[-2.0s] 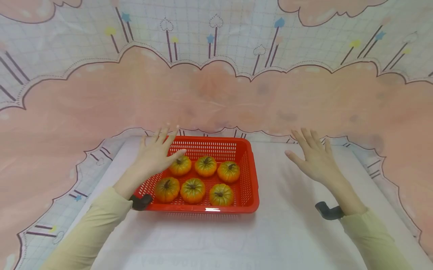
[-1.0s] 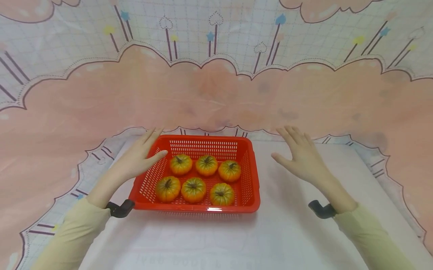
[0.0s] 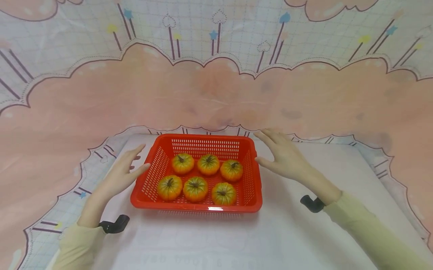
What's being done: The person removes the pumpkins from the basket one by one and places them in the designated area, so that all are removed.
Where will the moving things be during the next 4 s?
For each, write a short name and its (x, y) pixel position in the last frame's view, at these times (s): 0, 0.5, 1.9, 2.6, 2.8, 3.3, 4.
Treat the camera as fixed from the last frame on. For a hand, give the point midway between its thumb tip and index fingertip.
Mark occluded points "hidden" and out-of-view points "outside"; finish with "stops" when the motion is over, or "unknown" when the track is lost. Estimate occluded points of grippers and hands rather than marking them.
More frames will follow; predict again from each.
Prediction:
left hand: (143, 155) (139, 158) (144, 164) stops
right hand: (251, 146) (241, 151) (226, 165) (221, 172) stops

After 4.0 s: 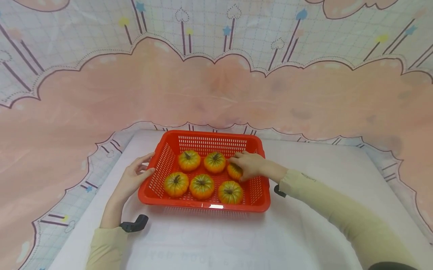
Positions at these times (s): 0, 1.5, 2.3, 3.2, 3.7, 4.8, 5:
small orange pumpkin: (237, 170) (242, 160) (265, 156) (276, 158) (277, 163) (278, 168) (278, 168)
right hand: (227, 172) (233, 161) (256, 156) (268, 158) (269, 163) (270, 167) (270, 167)

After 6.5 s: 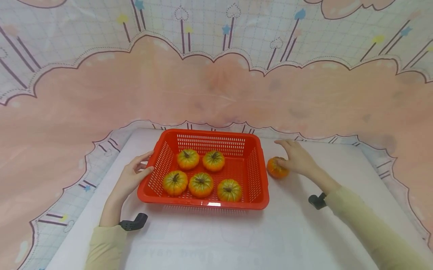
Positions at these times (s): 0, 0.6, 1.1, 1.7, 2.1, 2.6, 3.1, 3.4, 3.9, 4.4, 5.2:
right hand: (271, 151) (264, 141) (252, 137) (236, 136) (227, 138) (217, 143) (210, 145) (207, 149) (204, 152) (202, 155) (201, 162)

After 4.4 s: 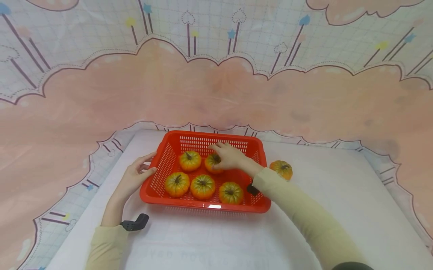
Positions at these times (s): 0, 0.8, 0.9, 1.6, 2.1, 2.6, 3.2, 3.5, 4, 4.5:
small orange pumpkin: (215, 164) (214, 164) (214, 164) (214, 164) (218, 160) (222, 152) (229, 149) (236, 149) (251, 149) (269, 148)
right hand: (205, 157) (203, 164) (203, 164) (204, 165) (208, 161) (212, 153) (220, 150) (226, 149) (240, 148) (259, 148)

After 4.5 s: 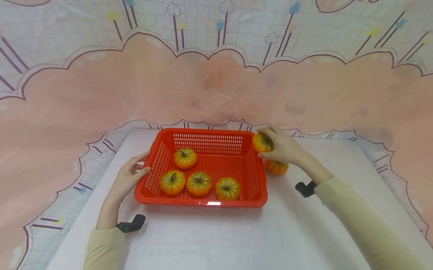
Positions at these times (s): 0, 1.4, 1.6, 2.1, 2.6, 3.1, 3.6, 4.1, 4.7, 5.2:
small orange pumpkin: (263, 143) (295, 153) (297, 156) (299, 161) (298, 165) stops
right hand: (253, 143) (287, 153) (288, 155) (290, 160) (289, 164) (288, 164) (290, 164) (290, 160) (289, 150) (283, 141)

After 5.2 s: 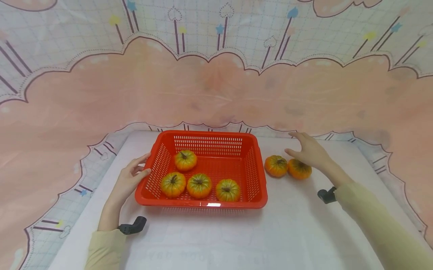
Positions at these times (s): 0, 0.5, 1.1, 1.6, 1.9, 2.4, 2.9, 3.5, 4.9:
right hand: (283, 142) (269, 136) (253, 133) (240, 130) (229, 128) (214, 133) (200, 139) (187, 145) (174, 159)

